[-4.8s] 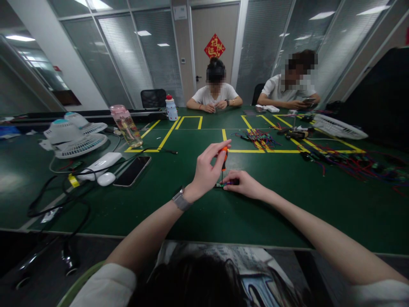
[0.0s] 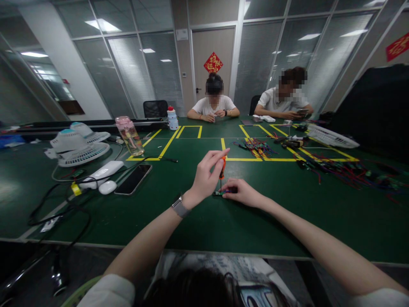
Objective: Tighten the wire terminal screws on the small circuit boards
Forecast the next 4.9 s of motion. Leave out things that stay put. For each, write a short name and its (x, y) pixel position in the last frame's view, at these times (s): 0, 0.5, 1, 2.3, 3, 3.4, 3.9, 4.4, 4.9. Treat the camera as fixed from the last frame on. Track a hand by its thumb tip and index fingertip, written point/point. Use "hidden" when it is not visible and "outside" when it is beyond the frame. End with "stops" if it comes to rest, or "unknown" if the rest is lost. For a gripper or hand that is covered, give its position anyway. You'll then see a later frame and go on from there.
left hand: (224, 161)/(232, 151) (223, 160)/(230, 148) (223, 159)/(229, 148) (226, 162)/(229, 155) (219, 158)/(227, 150) (219, 157)/(227, 151) (219, 158)/(227, 148) (220, 158)/(223, 146) (223, 160)/(226, 149)

